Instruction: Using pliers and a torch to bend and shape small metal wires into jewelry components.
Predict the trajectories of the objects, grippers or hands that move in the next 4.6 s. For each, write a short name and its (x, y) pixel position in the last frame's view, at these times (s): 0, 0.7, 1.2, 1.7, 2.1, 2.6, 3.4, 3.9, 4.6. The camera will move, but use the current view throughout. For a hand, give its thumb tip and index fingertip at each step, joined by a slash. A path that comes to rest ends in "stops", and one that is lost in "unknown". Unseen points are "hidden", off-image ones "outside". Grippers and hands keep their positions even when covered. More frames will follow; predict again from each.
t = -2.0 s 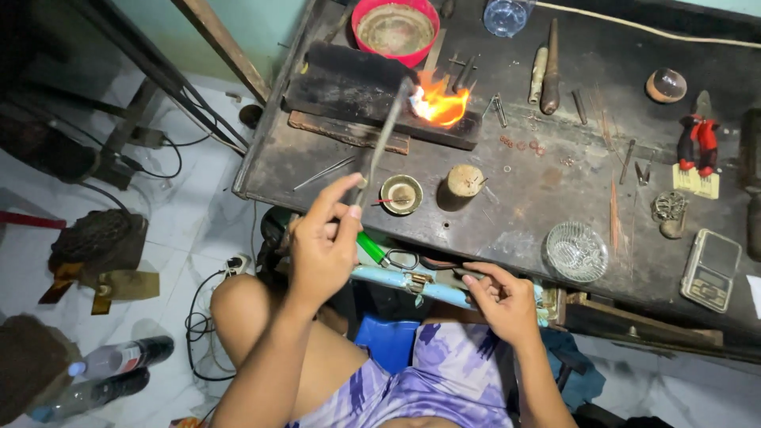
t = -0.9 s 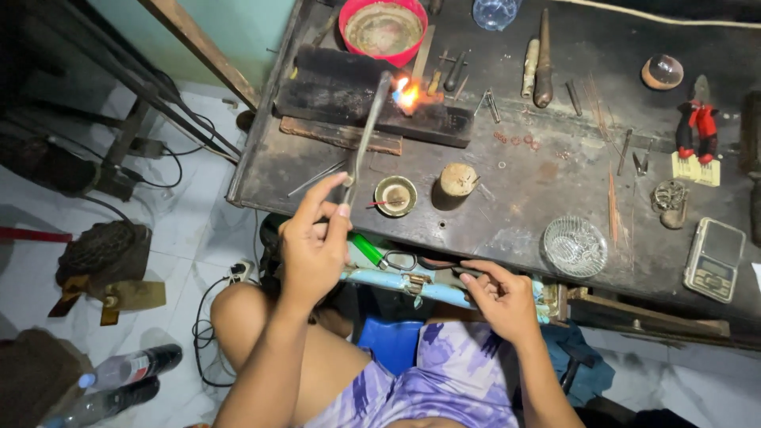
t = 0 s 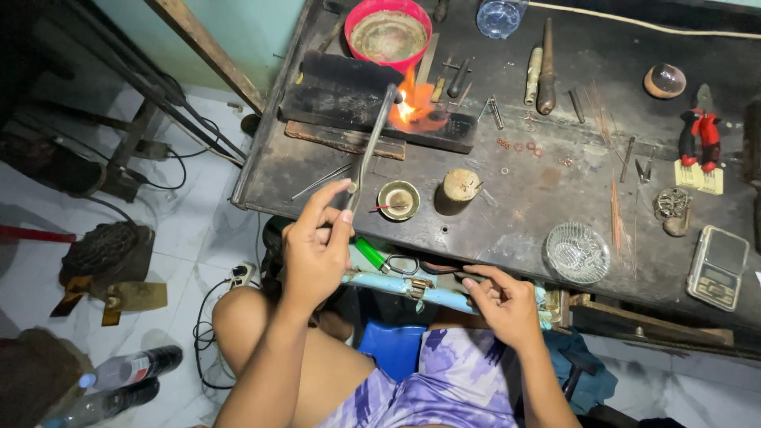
metal gas torch: (365, 160) (374, 170) (382, 175) (370, 174) (376, 175) (376, 167) (382, 168) (389, 178) (377, 152)
left hand: (343, 216)/(349, 183) (351, 220)/(361, 189) (356, 225)/(365, 198) (348, 227)/(352, 197) (356, 228)/(360, 199) (352, 218)/(362, 189) (359, 216)/(368, 185) (364, 221)/(374, 191) (354, 199)/(363, 171)
right hand: (470, 282)/(468, 272) (468, 282)/(466, 272) (470, 280)/(468, 270) (471, 280)/(468, 270) (471, 281)/(469, 271) (474, 284)/(471, 274) (466, 297)/(469, 297) (468, 300)/(464, 292) (451, 310)/(454, 283)

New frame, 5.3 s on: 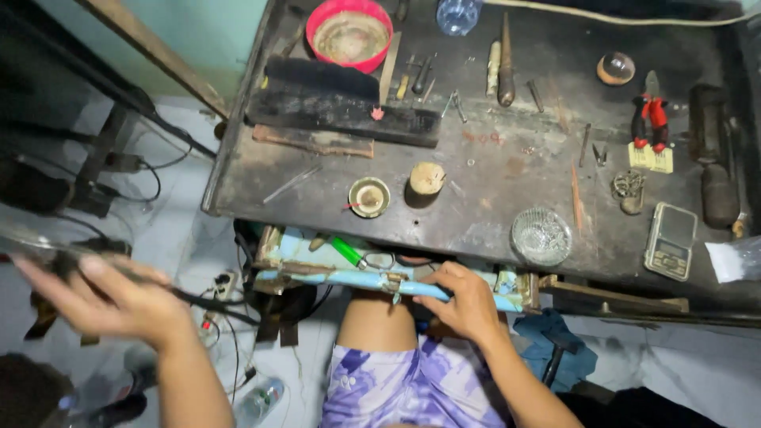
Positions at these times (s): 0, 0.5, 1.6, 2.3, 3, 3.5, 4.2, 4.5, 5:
metal gas torch: (53, 252) (220, 107) hidden hidden hidden hidden hidden hidden hidden
light blue workbench drawer: (392, 269) (393, 282) (388, 310) (393, 313) stops
steel tweezers: (291, 184) (291, 184) (296, 173) (362, 118) (363, 117) (358, 151) (334, 59) (335, 52) (335, 44)
small copper jewelry piece: (378, 114) (378, 114) (378, 114) (378, 114) (372, 115) (393, 148) (352, 55) (348, 52) (345, 48)
left hand: (80, 263)/(21, 261) (217, 113)/(209, 105) (288, 176)/(290, 174) (337, 121)/(349, 128) (337, 120)/(350, 130) (350, 153)/(356, 153) (322, 56)/(328, 56) (336, 31)/(335, 33) (326, 32)/(307, 20)
right hand: (415, 299)/(422, 284) (413, 328)/(421, 315) (405, 396)/(384, 346) (370, 313)/(377, 307) (368, 313)/(377, 306) (368, 320)/(375, 313) (381, 299)/(389, 295) (397, 274)/(405, 275) (397, 272)/(405, 272)

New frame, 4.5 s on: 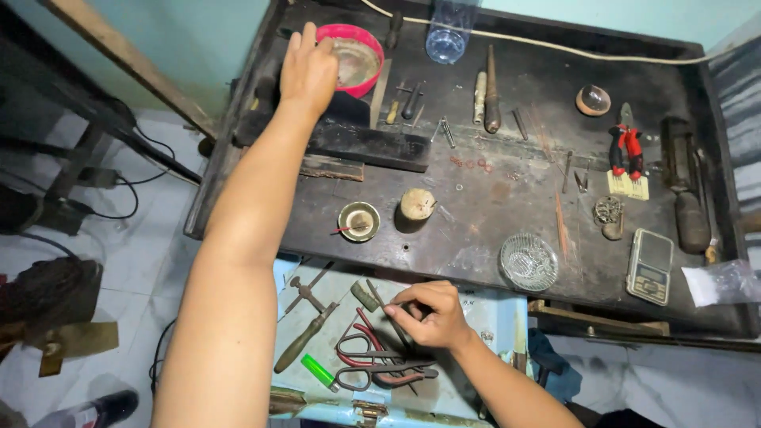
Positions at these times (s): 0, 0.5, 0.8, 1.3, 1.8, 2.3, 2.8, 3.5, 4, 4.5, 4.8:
steel tweezers: (325, 79) (323, 71) hidden hidden hidden (366, 165) (396, 272) (286, 205) (280, 211) stops
small copper jewelry piece: (338, 79) (333, 75) hidden hidden hidden (398, 165) (427, 264) (482, 242) (529, 172) (471, 206) (465, 210)
left hand: (325, 59)/(324, 60) (315, 59)/(296, 47) (322, 69)/(298, 51) (307, 51)/(305, 26) (319, 76)/(310, 49) (355, 170)/(354, 192) (386, 275)/(396, 280) (292, 212)/(280, 195) (367, 290)/(368, 287) (379, 342)/(388, 348) (392, 393)/(400, 350)
right hand: (385, 306)/(393, 307) (386, 304)/(394, 304) (385, 303)/(394, 305) (384, 307)/(395, 310) (386, 309)/(393, 313) (424, 263)/(429, 247) (428, 274)/(436, 259) (473, 254)/(490, 237) (517, 186)/(532, 177) (461, 217)/(479, 204) (462, 221)/(476, 210)

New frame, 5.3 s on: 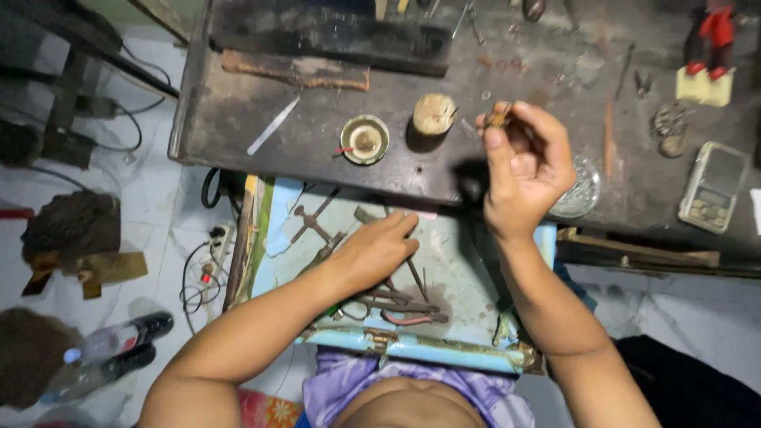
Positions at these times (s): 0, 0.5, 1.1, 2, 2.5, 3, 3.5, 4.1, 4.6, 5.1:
small copper jewelry piece: (495, 120) (516, 130) (537, 135) (459, 168) (460, 168) (462, 168) (468, 166) stops
slim metal hand file: (413, 269) (441, 251) (414, 216) (426, 167) (435, 165) (437, 165) (439, 161) stops
left hand: (406, 248)/(412, 249) (416, 251)/(426, 253) (381, 228)/(423, 231) (427, 174)/(451, 149) (428, 180)/(450, 156) (430, 183)/(449, 161) (432, 178)/(452, 162) (430, 180)/(454, 157) (432, 182)/(455, 165) (431, 177)/(452, 169)
right hand: (493, 130)/(520, 108) (511, 140)/(551, 125) (527, 147)/(554, 144) (450, 177)/(472, 178) (451, 176)/(466, 183) (456, 175)/(467, 185) (463, 172)/(475, 179) (465, 172)/(485, 170) (467, 172)/(482, 177) (467, 165)/(484, 170)

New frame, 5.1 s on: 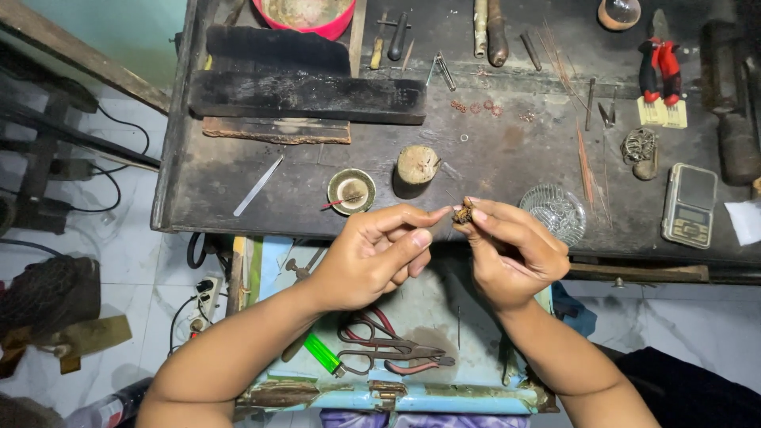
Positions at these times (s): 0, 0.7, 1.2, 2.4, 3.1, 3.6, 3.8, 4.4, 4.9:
slim metal hand file: (433, 226) (425, 220) (428, 227) (415, 211) (426, 222) (424, 241) stops
left hand: (423, 233)/(442, 223) (419, 229)/(440, 215) (425, 233)/(442, 226) (408, 219)/(431, 200) (426, 229)/(444, 192) (430, 232)/(446, 193) (432, 233)/(447, 193) (430, 233)/(442, 201) (427, 233)/(437, 205)
right hand: (457, 217)/(474, 220) (458, 210)/(473, 205) (459, 212)/(472, 218) (468, 214)/(482, 200) (469, 213)/(490, 192) (467, 209)/(483, 199) (467, 212)/(484, 206) (456, 215)/(473, 213) (451, 212)/(466, 213)

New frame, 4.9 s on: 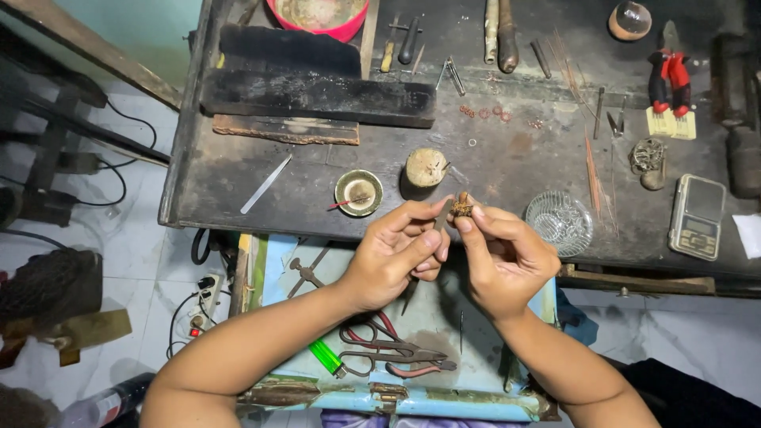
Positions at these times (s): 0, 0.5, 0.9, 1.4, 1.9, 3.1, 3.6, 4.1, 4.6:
small copper jewelry piece: (461, 208) (468, 210) (465, 203) (473, 203) (472, 206) (475, 212) (471, 215) (467, 214) (481, 200)
slim metal hand file: (429, 244) (436, 228) (431, 215) (435, 217) (428, 221) (425, 227) (418, 229) (414, 226) (413, 206)
left hand: (436, 236)/(446, 209) (432, 235)/(449, 209) (428, 230)/(446, 203) (430, 228)/(452, 205) (432, 231)/(451, 213) (437, 232)/(460, 210) (437, 229)/(461, 209) (433, 230)/(457, 212) (417, 216)/(440, 190)
right hand: (460, 215)/(475, 217) (466, 216)/(479, 220) (465, 211)/(477, 208) (471, 206)/(489, 204) (470, 207)/(483, 211) (469, 208)/(485, 216) (467, 207)/(481, 220) (464, 209)/(478, 220) (481, 210)/(499, 209)

